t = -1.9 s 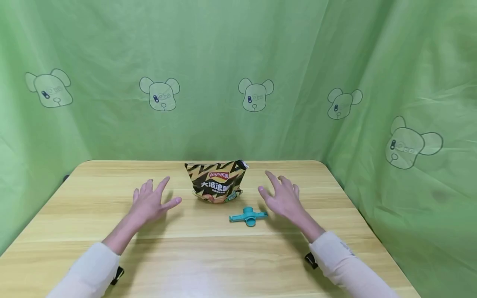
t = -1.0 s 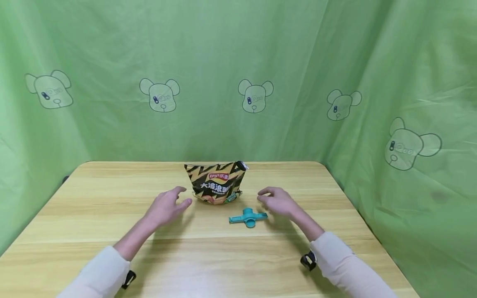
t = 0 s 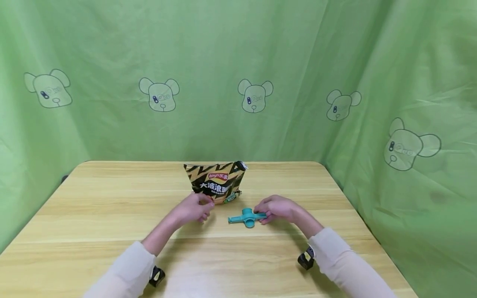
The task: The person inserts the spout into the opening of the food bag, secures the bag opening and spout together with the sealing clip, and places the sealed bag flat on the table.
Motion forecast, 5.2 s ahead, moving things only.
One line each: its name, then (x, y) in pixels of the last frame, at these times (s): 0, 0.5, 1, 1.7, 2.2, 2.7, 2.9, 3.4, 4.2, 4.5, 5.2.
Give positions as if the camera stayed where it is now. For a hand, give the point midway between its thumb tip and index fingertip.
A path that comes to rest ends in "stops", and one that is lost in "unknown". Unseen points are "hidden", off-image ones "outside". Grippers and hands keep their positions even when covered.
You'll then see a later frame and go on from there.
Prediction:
teal spout with cap: (248, 217) (247, 218) (241, 212) (235, 207) (234, 213) (234, 217) (233, 219) (233, 218) (234, 218) (234, 215) (235, 206)
teal sealing clip: (246, 218) (245, 219) (239, 212) (234, 207) (236, 212) (236, 216) (236, 217) (236, 218) (235, 219) stops
left hand: (226, 203) (231, 205) (234, 206) (233, 204) (234, 204) (235, 205) (234, 207) (233, 206) (232, 209) stops
right hand: (267, 209) (265, 214) (260, 210) (254, 205) (246, 205) (247, 210) (246, 211) (247, 211) (245, 210) (246, 211) (248, 199)

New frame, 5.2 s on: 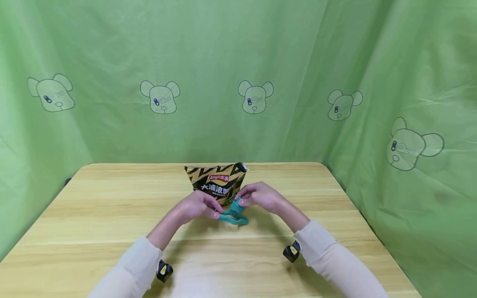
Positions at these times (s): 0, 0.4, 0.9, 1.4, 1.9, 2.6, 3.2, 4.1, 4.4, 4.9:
teal spout with cap: (236, 207) (241, 207) (242, 207) (243, 206) (243, 202) (246, 197) (253, 177) (245, 163) stops
left hand: (233, 213) (224, 219) (223, 214) (223, 207) (232, 185) (239, 166) stops
right hand: (249, 201) (254, 201) (255, 200) (255, 199) (257, 195) (259, 190) (267, 172) (259, 159) (256, 161) (255, 163)

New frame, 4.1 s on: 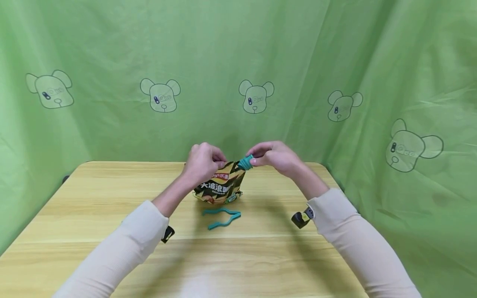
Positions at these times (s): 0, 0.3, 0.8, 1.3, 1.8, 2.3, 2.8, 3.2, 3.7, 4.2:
right hand: (260, 159) (256, 161) (255, 162) (253, 164) (253, 164) (255, 162) (262, 168) (259, 184) (248, 203) (242, 212)

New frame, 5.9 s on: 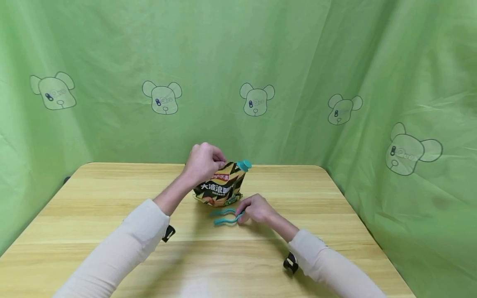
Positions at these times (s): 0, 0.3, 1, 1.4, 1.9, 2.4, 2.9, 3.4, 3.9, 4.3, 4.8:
teal sealing clip: (229, 217) (236, 205) (258, 184) (259, 178) (250, 173) (242, 170) (238, 167) stops
right hand: (250, 217) (257, 209) (278, 191) (279, 186) (269, 182) (263, 179) (260, 174) stops

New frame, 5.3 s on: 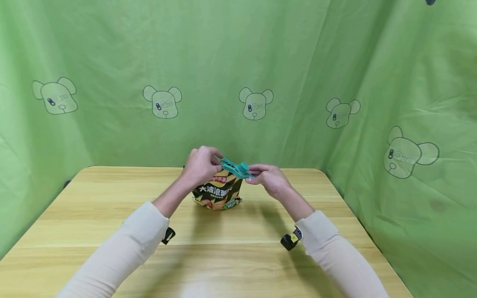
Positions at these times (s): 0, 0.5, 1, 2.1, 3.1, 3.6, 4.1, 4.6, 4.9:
right hand: (257, 173) (257, 174) (256, 174) (254, 175) (245, 173) stops

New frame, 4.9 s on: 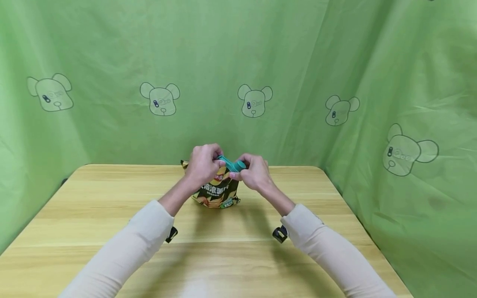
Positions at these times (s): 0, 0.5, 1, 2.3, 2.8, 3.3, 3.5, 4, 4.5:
left hand: (236, 161) (235, 160) (236, 161) (237, 161) (237, 161) (230, 161) (221, 160) (208, 166) (202, 181)
right hand: (243, 170) (243, 169) (244, 169) (246, 171) (248, 173) (252, 176) (252, 180) (252, 186) (250, 187)

